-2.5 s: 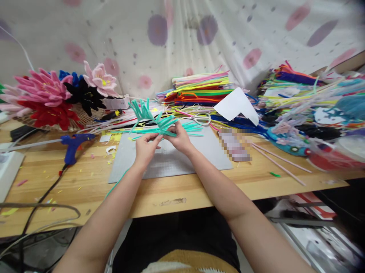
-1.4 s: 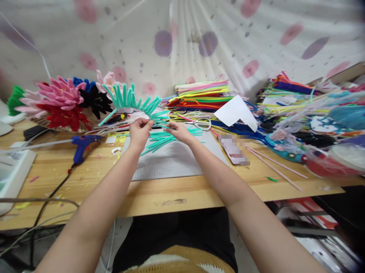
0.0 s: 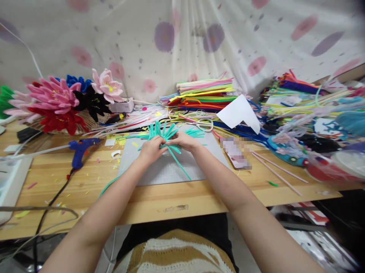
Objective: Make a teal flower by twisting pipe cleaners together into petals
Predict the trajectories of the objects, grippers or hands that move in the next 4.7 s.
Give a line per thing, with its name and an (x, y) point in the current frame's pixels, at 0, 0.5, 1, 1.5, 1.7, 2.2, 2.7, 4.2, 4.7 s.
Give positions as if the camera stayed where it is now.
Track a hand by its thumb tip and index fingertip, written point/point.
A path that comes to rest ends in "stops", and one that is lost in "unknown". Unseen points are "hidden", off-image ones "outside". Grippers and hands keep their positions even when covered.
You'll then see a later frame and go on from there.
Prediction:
teal pipe cleaner fringe on a long stem: (160, 133) (159, 127) (159, 131) (160, 131) (160, 132) (161, 123) (146, 121) (151, 134) (158, 131)
short teal pipe cleaner: (176, 160) (173, 145) (172, 146) hidden hidden hidden hidden hidden hidden
left hand: (166, 147)/(165, 145) (168, 142)/(165, 143) (170, 138)/(165, 143) (169, 140)/(166, 145) (168, 140)/(167, 144) (164, 135)/(164, 131) (161, 132)/(159, 132) (161, 134)/(157, 135) (160, 141)/(162, 142)
right hand: (167, 145)/(164, 139) (165, 143)/(166, 135) (167, 142)/(168, 136) (166, 146)/(169, 139) (168, 146)/(170, 136) (164, 136)/(168, 126) (158, 135)/(160, 125) (169, 131)/(172, 134) (165, 121)/(172, 99)

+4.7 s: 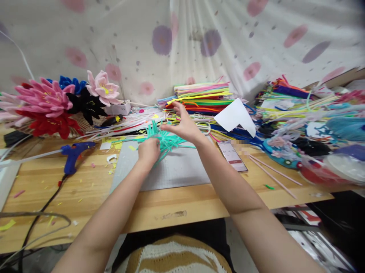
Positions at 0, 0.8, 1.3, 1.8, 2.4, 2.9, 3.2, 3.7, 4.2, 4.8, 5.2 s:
teal pipe cleaner fringe on a long stem: (156, 134) (163, 125) (165, 134) (166, 142) (161, 148) (165, 146) (164, 146) (166, 143) stops
left hand: (158, 145)/(160, 146) (160, 146)/(157, 150) (156, 138)/(149, 140) (156, 145)/(152, 147) (160, 145)/(154, 148) (164, 144)/(161, 146) (164, 144)/(159, 147) (163, 142)/(160, 145) (161, 141)/(159, 146) (155, 161)/(158, 144) (157, 155)/(152, 141)
right hand: (163, 126)/(171, 103) (164, 110)/(167, 106) (169, 121)/(172, 119) (179, 141)/(171, 130) (167, 143)/(166, 140) (167, 139)/(166, 136) (166, 144)/(167, 140) (162, 147)/(163, 144) (159, 148)/(159, 146) (161, 145)/(162, 145) (161, 148)/(162, 145)

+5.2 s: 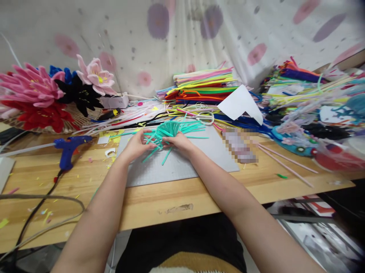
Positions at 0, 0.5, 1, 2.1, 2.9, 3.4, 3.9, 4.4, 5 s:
teal pipe cleaner fringe on a long stem: (165, 131) (164, 133) (166, 132) (153, 130) (156, 131) (160, 128) (160, 132) stops
left hand: (157, 146)/(152, 132) (157, 135)/(153, 133) (159, 144)/(154, 136) (156, 137)/(145, 131) (152, 134)/(147, 132) (158, 137)/(153, 132) (157, 138)/(153, 140) (161, 140)/(158, 142) (162, 140)/(157, 143)
right hand: (161, 139)/(162, 136) (159, 143)/(160, 140) (160, 143)/(163, 140) (158, 143)/(162, 146) (161, 142)/(161, 143) (156, 140)/(155, 144) (157, 142)/(160, 145) (157, 142)/(158, 142) (160, 143)/(161, 146)

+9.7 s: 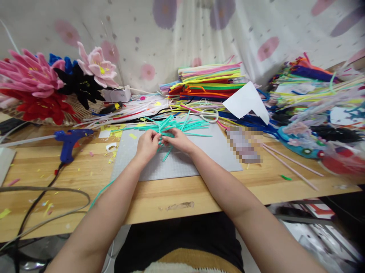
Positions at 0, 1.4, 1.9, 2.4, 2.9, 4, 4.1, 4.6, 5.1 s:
teal pipe cleaner fringe on a long stem: (164, 127) (161, 129) (157, 127) (149, 125) (146, 124) (148, 125) (150, 124) (149, 126) (148, 127)
left hand: (161, 134)/(158, 138) (164, 134)/(158, 137) (165, 136)/(161, 138) (159, 135)/(153, 136) (156, 134)/(148, 137) (160, 135)/(152, 137) (161, 135)/(154, 137) (167, 136)/(162, 138) (164, 135)/(155, 141)
right hand: (161, 137)/(161, 133) (161, 141)/(162, 145) (163, 139)/(170, 142) (169, 131)/(169, 133) (166, 132)/(168, 137) (165, 135)/(166, 133) (166, 135)/(168, 133) (169, 131)/(169, 132) (171, 134)/(172, 135)

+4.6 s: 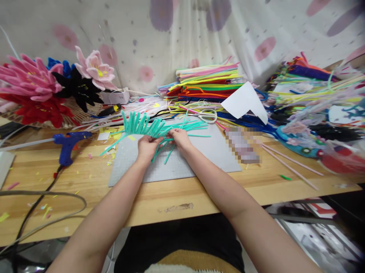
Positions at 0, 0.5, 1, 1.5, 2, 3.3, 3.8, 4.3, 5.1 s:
teal pipe cleaner fringe on a long stem: (148, 128) (147, 128) (147, 128) (147, 128) (149, 130) (150, 131) (147, 130) (151, 129) (156, 129)
left hand: (166, 137)/(160, 140) (163, 137)/(154, 142) (162, 137)/(154, 141) (162, 137)/(154, 141) (165, 138)/(160, 139) (159, 139)/(152, 141) (160, 141)/(154, 142) (160, 143)/(154, 142) (162, 142)/(160, 139)

